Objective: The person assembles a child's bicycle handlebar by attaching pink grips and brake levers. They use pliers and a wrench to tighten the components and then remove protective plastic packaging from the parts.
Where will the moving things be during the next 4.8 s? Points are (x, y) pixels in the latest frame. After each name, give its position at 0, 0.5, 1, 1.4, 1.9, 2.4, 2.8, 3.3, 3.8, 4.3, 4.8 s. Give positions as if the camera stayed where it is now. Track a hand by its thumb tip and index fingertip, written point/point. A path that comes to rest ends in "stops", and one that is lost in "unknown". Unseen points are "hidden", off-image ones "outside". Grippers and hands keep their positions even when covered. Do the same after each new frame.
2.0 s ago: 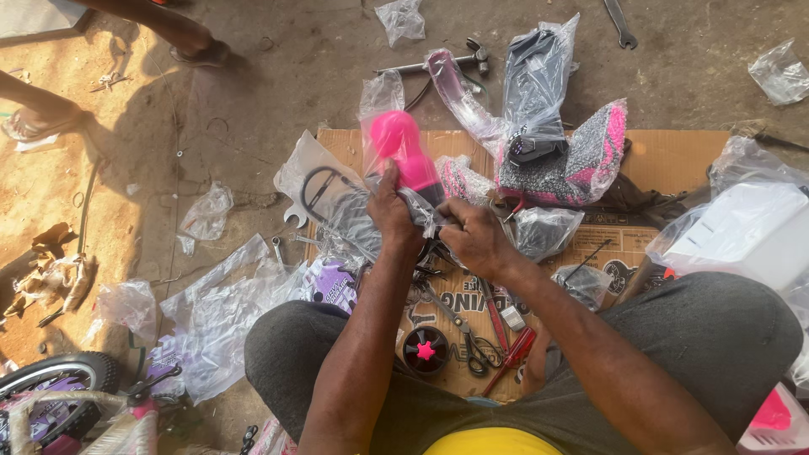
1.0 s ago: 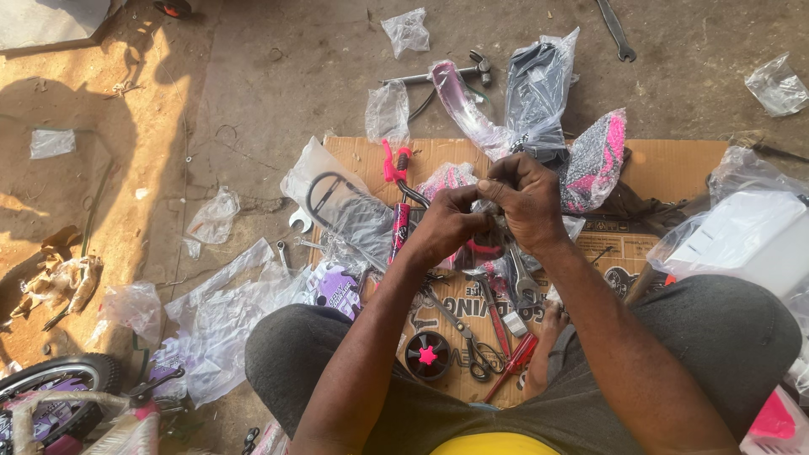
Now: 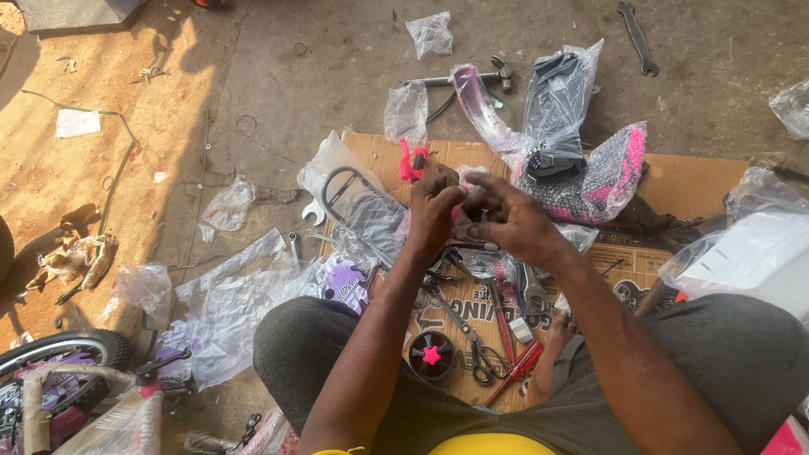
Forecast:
pink bottle in clear plastic bag: (458, 217) (428, 207) (452, 216) (485, 247) (497, 247) (478, 170) (480, 171) (467, 168) (430, 181) (428, 209) (566, 276)
black plastic bottle holder clip: hidden hidden hidden hidden hidden hidden hidden hidden hidden (548, 190) (541, 246)
black handlebar with pink levers and pad: (415, 221) (415, 221) (415, 221) (415, 221) (415, 221) (415, 221) (415, 221) (415, 221) (415, 221) (415, 221) (437, 233)
left hand: (461, 189)/(448, 199) (473, 174)/(466, 204) (462, 164)/(454, 198) (507, 211)/(481, 200) (506, 241)/(493, 205) (459, 193)/(456, 186) (463, 201)/(464, 196) (453, 171)/(429, 146) (411, 154)/(411, 154) (423, 191)/(396, 186) (462, 246)/(450, 239)
right hand: (470, 231)/(470, 181) (463, 227)/(458, 179) (472, 230)/(470, 218) (495, 199)/(508, 195) (527, 183)/(532, 186) (494, 205)/(500, 205) (495, 206)/(498, 174) (496, 186)/(514, 182) (445, 254)/(459, 233) (555, 167)/(550, 169) (570, 174)/(569, 179)

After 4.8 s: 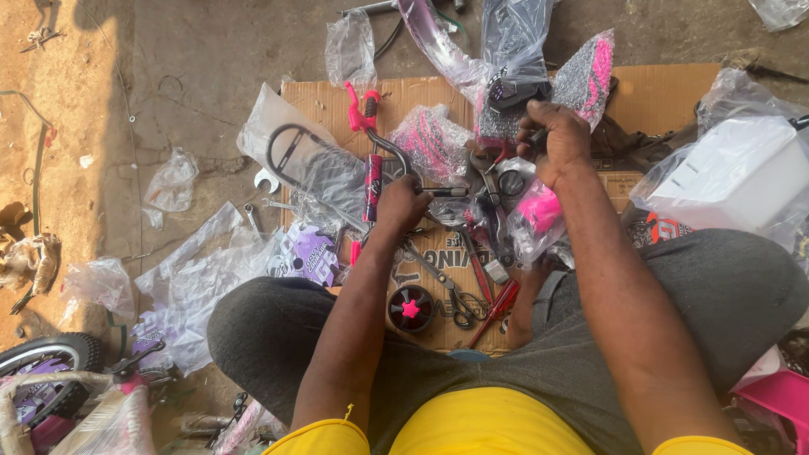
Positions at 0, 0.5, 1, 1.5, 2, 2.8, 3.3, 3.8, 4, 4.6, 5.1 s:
pink bottle in clear plastic bag: (537, 212) (538, 217) (644, 143) (622, 145) stops
black plastic bottle holder clip: (509, 183) (509, 183) (509, 183) (497, 178) (478, 155) (418, 191) (449, 165) (456, 165) (459, 160) (444, 179) (406, 171)
black handlebar with pink levers and pad: (394, 188) (398, 182) (396, 178) (361, 183) (307, 82) (322, 120) (302, 125) (316, 163) (331, 175) (375, 193) (375, 193)
left hand: (431, 194)/(418, 189) (432, 185)/(433, 197) (418, 175)/(422, 179) (382, 162)/(384, 169) (363, 95)/(341, 87) (359, 120)/(355, 121) (345, 113)/(338, 117) (345, 144)/(329, 154) (357, 163)/(371, 182) (435, 156)/(437, 153) (426, 166)/(423, 165)
right hand: (533, 102)/(533, 108) (539, 186)/(604, 185) (594, 142)/(657, 107) (499, 206)/(483, 176) (462, 175)/(471, 146) (410, 212)/(425, 184) (442, 181)/(435, 172) (446, 173)/(448, 166) (447, 166)/(450, 154) (435, 179)/(437, 164) (443, 260)/(435, 249)

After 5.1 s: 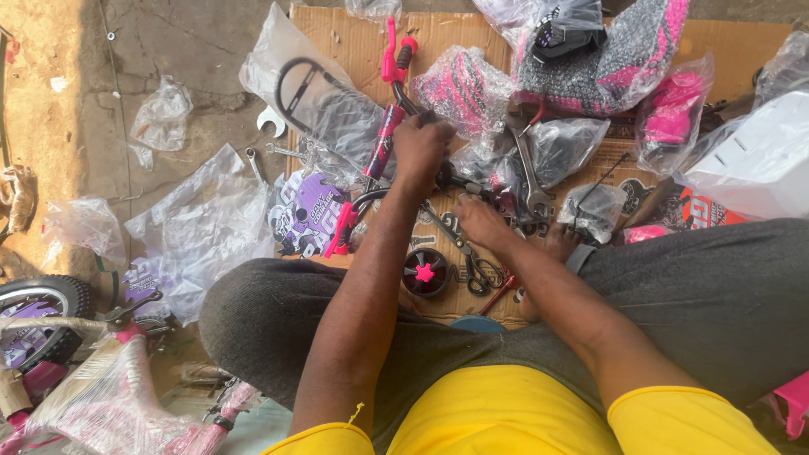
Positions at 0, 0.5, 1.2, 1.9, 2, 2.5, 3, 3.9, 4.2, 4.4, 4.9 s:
black plastic bottle holder clip: (432, 124) (425, 113) (392, 83) (409, 101) (400, 97) (472, 156) (446, 146) (460, 136) (408, 103) (413, 90) (462, 121)
large black-handled scissors: (465, 249) (454, 240) (510, 153) (473, 142) (484, 143) (519, 132) (477, 107) (509, 92) (554, 93) (503, 148) (610, 130)
left hand: (453, 120)/(448, 118) (444, 122)/(427, 108) (416, 95)/(396, 92) (419, 102)/(411, 98) (419, 97)/(409, 92) (494, 171)/(492, 153) (462, 164)/(458, 158) (480, 157)/(479, 135) (435, 119)/(418, 93) (432, 117)/(426, 93) (491, 143)/(480, 134)
right hand: (457, 224)/(450, 212) (451, 235)/(454, 230) (485, 149)/(485, 103) (465, 165)/(462, 116) (459, 163)/(470, 108) (529, 95)/(516, 92) (494, 156)/(487, 95) (524, 94)/(485, 98) (555, 71)/(535, 39) (492, 136)/(476, 119) (573, 121)/(562, 105)

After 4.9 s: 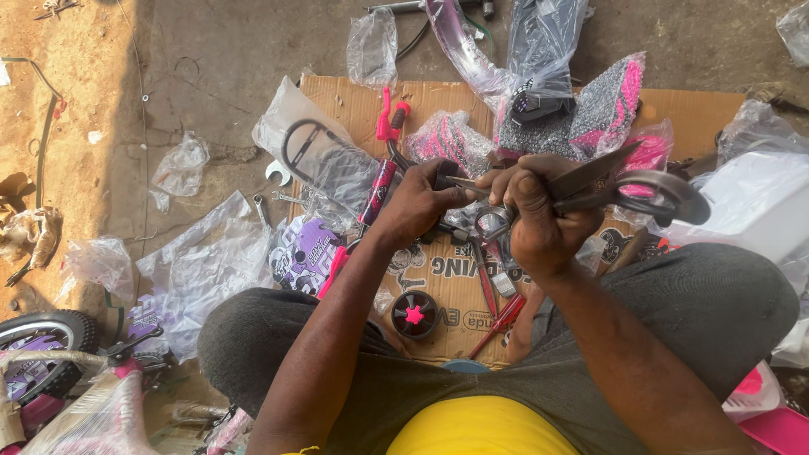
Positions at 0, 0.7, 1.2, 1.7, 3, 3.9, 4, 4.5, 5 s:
black plastic bottle holder clip: (445, 176) (444, 177) (413, 176) (412, 187) (425, 216) (410, 168) (409, 164) (408, 162) (408, 176)
large black-handled scissors: (544, 193) (525, 198) (489, 217) (487, 222) (485, 256) (512, 196) (514, 193) (503, 194) (484, 207)
left hand: (470, 195)/(462, 187) (463, 183)/(456, 191) (425, 183)/(417, 182) (421, 197)/(412, 194) (431, 227)/(424, 213) (429, 184)/(419, 164) (430, 179)/(419, 150) (423, 165)/(417, 156) (403, 157)/(423, 157)
right hand: (527, 182)/(520, 167) (505, 184)/(496, 183) (461, 213)/(455, 197) (469, 215)/(459, 200) (455, 249)/(443, 245) (501, 181)/(489, 175) (506, 176)/(493, 172) (495, 181)/(484, 175) (472, 207)/(459, 197)

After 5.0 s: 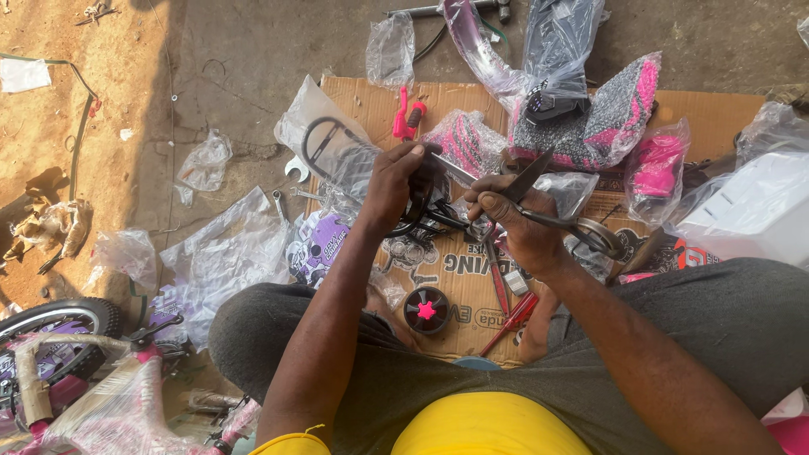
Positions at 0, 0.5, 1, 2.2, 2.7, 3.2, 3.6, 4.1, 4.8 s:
black plastic bottle holder clip: (423, 171) (429, 159) (428, 159) (437, 197) (439, 185) (417, 155) (420, 165) (444, 194) (441, 169)
large black-handled scissors: (498, 200) (495, 206) (487, 214) (492, 245) (521, 213) (498, 198) (472, 205) (458, 188) (593, 189)
left hand: (419, 152)/(438, 152) (431, 172)/(440, 143) (441, 174)/(440, 148) (438, 208)/(438, 195) (438, 173)/(435, 146) (431, 174)/(421, 125) (433, 176)/(424, 140) (445, 180)/(445, 161) (454, 169)/(447, 156)
right hand: (486, 199)/(473, 190) (484, 202)/(470, 198) (474, 213)/(462, 204) (466, 245)/(460, 241) (538, 192)/(507, 198) (486, 194)/(485, 181) (468, 220)/(456, 185) (476, 208)/(455, 183) (595, 130)/(623, 123)

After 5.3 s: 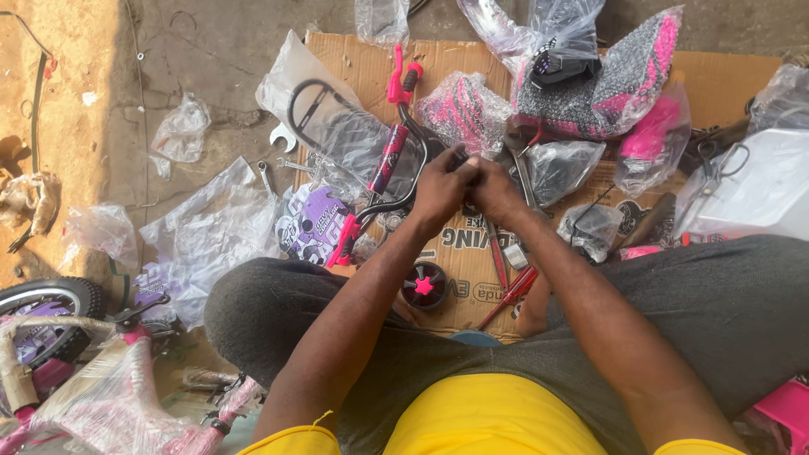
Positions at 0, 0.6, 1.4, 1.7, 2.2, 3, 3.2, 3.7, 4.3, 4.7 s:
black plastic bottle holder clip: (463, 164) (456, 189) (431, 186) (443, 119) (503, 73) (477, 78) (482, 73) (444, 122) (424, 121) (434, 120)
black handlebar with pink levers and pad: (410, 164) (410, 164) (389, 177) (362, 120) (332, 127) (286, 159) (292, 149) (280, 161) (307, 142) (337, 125)
left hand: (477, 165)/(466, 151) (459, 196)/(447, 188) (420, 202)/(406, 209) (404, 129)/(393, 107) (406, 54)/(414, 66) (375, 68)/(378, 66) (376, 67)/(377, 65) (366, 78)/(366, 79) (335, 87)/(363, 89) (396, 97)/(404, 106)
right hand: (451, 195)/(455, 167) (432, 205)/(439, 182) (430, 196)/(445, 179) (443, 150)/(454, 143) (479, 111)/(472, 74) (457, 121)/(452, 71) (462, 123)/(457, 73) (428, 162)/(421, 102) (445, 153)/(440, 108) (468, 210)/(459, 203)

